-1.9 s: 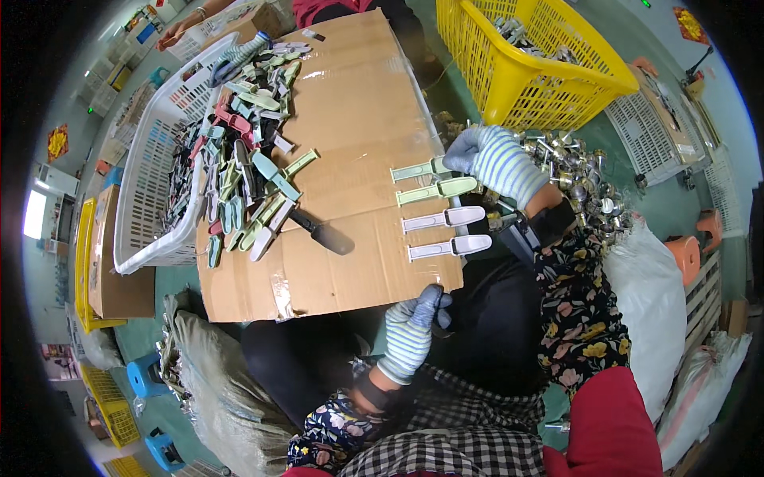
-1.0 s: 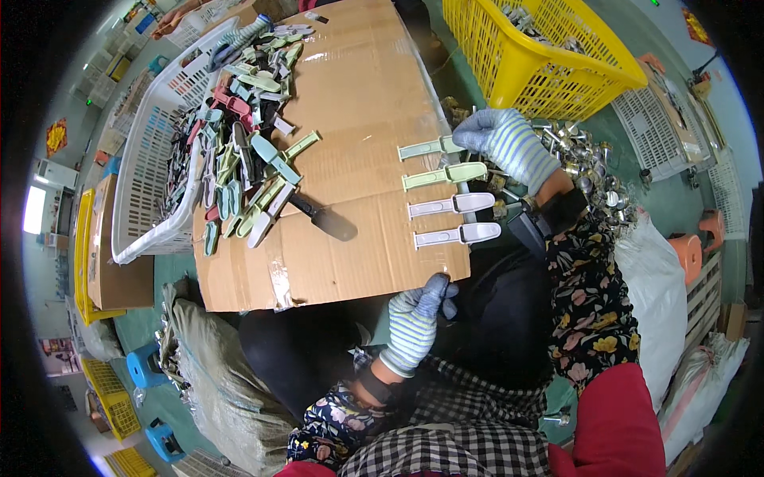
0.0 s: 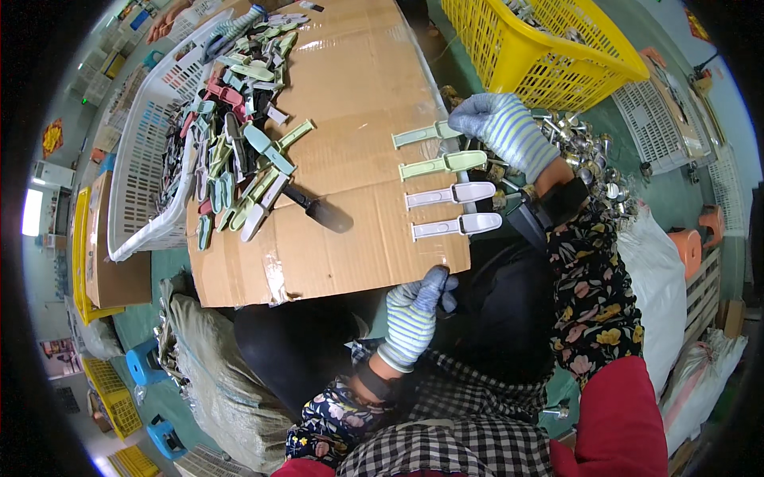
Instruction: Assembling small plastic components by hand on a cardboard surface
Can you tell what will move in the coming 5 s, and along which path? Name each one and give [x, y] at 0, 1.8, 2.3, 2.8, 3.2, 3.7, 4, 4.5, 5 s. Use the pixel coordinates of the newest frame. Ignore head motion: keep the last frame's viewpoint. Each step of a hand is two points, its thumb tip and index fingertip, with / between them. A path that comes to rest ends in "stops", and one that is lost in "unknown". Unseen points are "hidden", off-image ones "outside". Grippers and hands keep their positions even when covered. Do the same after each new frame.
black plastic clip piece: [318, 209] [349, 136] [423, 112] stops
light green plastic clip piece: [288, 140] [288, 140] [288, 140] [288, 140] [288, 140] [288, 140] [288, 140] [288, 140] [308, 161]
right hand: [452, 122]/[454, 119] [386, 141]/[392, 129] [449, 107]/[450, 103] [444, 105]/[447, 103] [441, 106]/[446, 103] [447, 104]/[452, 99] [455, 95]/[450, 81] [417, 129]/[421, 110] [323, 171]/[321, 149]

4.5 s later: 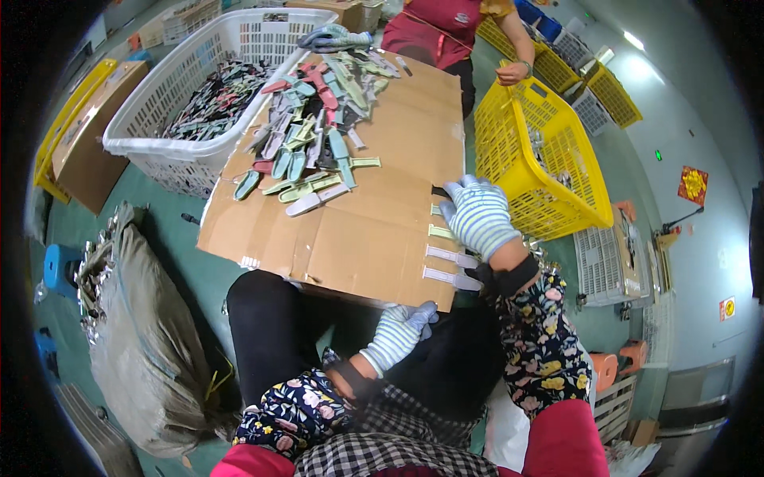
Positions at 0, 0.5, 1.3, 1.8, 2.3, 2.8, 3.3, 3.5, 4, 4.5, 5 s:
light green plastic clip piece: [358, 162] [360, 186] [358, 205] [494, 172] [455, 177] stops
left hand: [433, 304]/[435, 317] [435, 307]/[438, 313] [434, 306]/[438, 316] [427, 307]/[430, 321] [424, 315]/[426, 321] [422, 319]/[426, 323] [422, 320]/[425, 324] [426, 317]/[428, 319] [427, 308]/[430, 323] stops
right hand: [448, 205]/[454, 194] [367, 200]/[369, 182] [378, 214]/[380, 215] [503, 181]/[499, 171] [469, 176]/[468, 175] [463, 176]/[464, 175] [460, 180]/[462, 179] [465, 183]/[467, 182] [459, 208]/[468, 183] [426, 219]/[455, 177] [420, 215]/[456, 180]

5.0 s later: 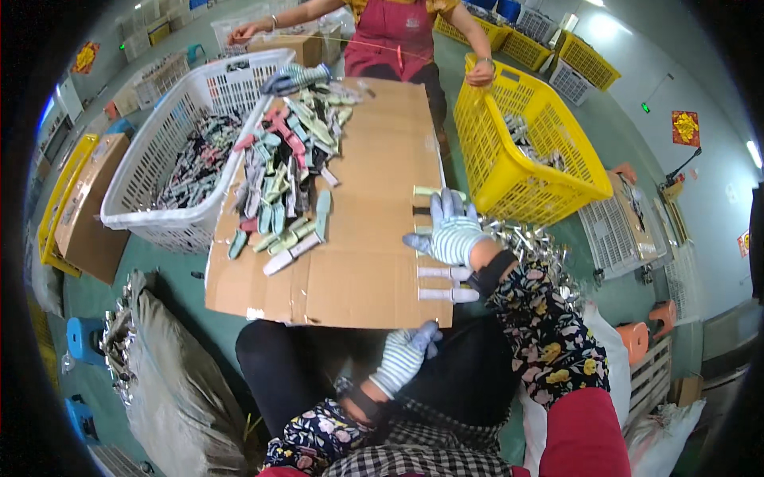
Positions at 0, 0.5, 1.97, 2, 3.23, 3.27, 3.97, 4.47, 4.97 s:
metal cylindrical holder with stem: hidden hidden [471, 297] [473, 297] [522, 317] [539, 311] [430, 281] stops
left hand: [432, 326]/[437, 335] [432, 325]/[436, 336] [413, 327]/[407, 349] [413, 328]/[407, 350] [436, 325]/[438, 336] [433, 323]/[437, 336] [435, 325]/[440, 347] [439, 321]/[445, 334] [443, 301]/[448, 319]
right hand: [406, 240]/[437, 197] [475, 235]/[495, 186] [460, 301]/[474, 289] [463, 301]/[477, 291] [525, 318]/[531, 305] [530, 311]/[538, 293] [437, 303]/[437, 261] [436, 301]/[435, 265] [440, 316]/[433, 269]

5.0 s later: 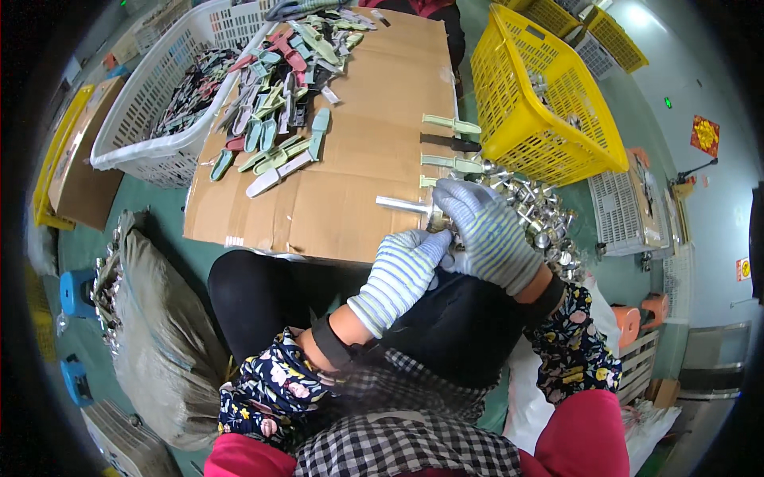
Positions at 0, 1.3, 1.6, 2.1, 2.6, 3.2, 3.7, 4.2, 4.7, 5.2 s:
metal cylindrical holder with stem: [434, 213] [437, 191] [437, 176] [467, 158] [451, 149] [437, 134] [438, 125] [439, 112] [439, 101] hidden
left hand: [447, 234]/[450, 256] [441, 198]/[428, 175] [416, 151]/[402, 158] [445, 156]/[440, 158] [441, 135]/[441, 137] [422, 100]/[421, 104] [387, 51]/[392, 39] [447, 107]/[433, 115] [440, 74]/[426, 95] [440, 53]/[428, 73]
right hand: [442, 251]/[439, 196] [439, 218]/[442, 167] [439, 202]/[438, 154] [453, 181]/[446, 127] [446, 167]/[446, 134] [439, 153]/[441, 104] [438, 142]/[439, 111] [441, 140]/[445, 120] [441, 122]/[454, 93] [441, 93]/[443, 85]

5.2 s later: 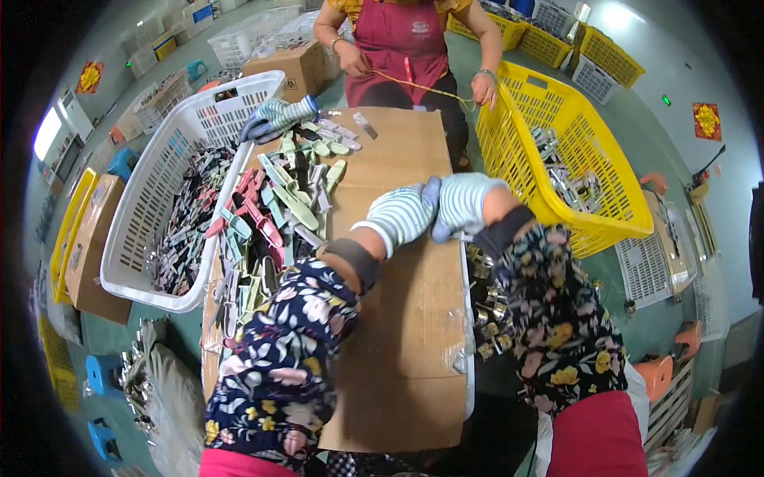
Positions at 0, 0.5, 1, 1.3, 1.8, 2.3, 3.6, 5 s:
metal cylindrical holder with stem: hidden hidden hidden hidden hidden hidden [418, 202] [427, 163]
left hand: [431, 181]/[421, 198] [422, 176]/[412, 189] [409, 253]/[400, 261] [422, 323]/[412, 314] [429, 253]/[416, 269] [420, 207]/[410, 211] [414, 164]/[408, 184] [423, 135]/[411, 144]
right hand: [437, 239]/[440, 220] [436, 227]/[433, 197] [426, 307]/[423, 268] [436, 355]/[441, 311] [434, 312]/[436, 273] [427, 250]/[431, 223] [428, 234]/[438, 183] [438, 187]/[438, 148]

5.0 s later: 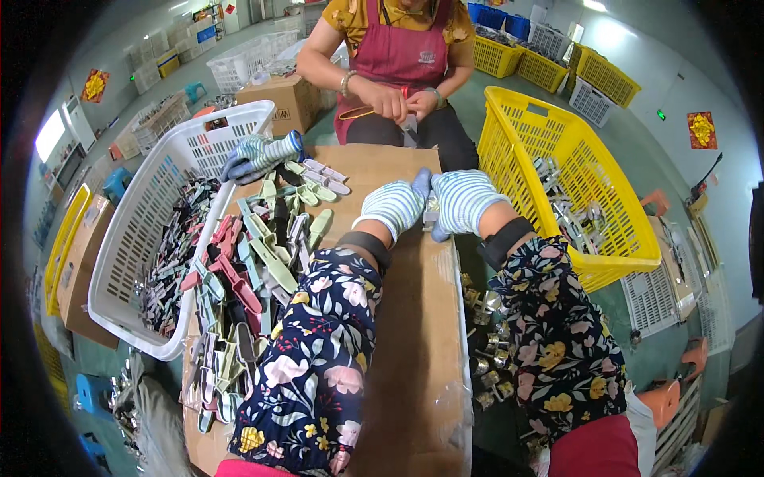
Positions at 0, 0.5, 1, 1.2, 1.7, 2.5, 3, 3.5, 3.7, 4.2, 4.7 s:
black plastic clip piece: hidden hidden hidden hidden hidden [418, 470] outside outside outside outside outside
metal cylindrical holder with stem: [431, 209] [428, 208] [428, 209] [426, 259] [414, 473] outside outside outside outside outside outside
left hand: [427, 178]/[413, 186] [424, 173]/[404, 193] [422, 178]/[405, 190] [425, 223]/[404, 234] outside/[380, 459] outside outside outside outside outside outside
right hand: [443, 238]/[443, 192] [440, 238]/[439, 191] [442, 236]/[440, 193] [444, 289]/[444, 247] outside/[423, 436] [525, 419]/[424, 408] outside outside outside outside outside

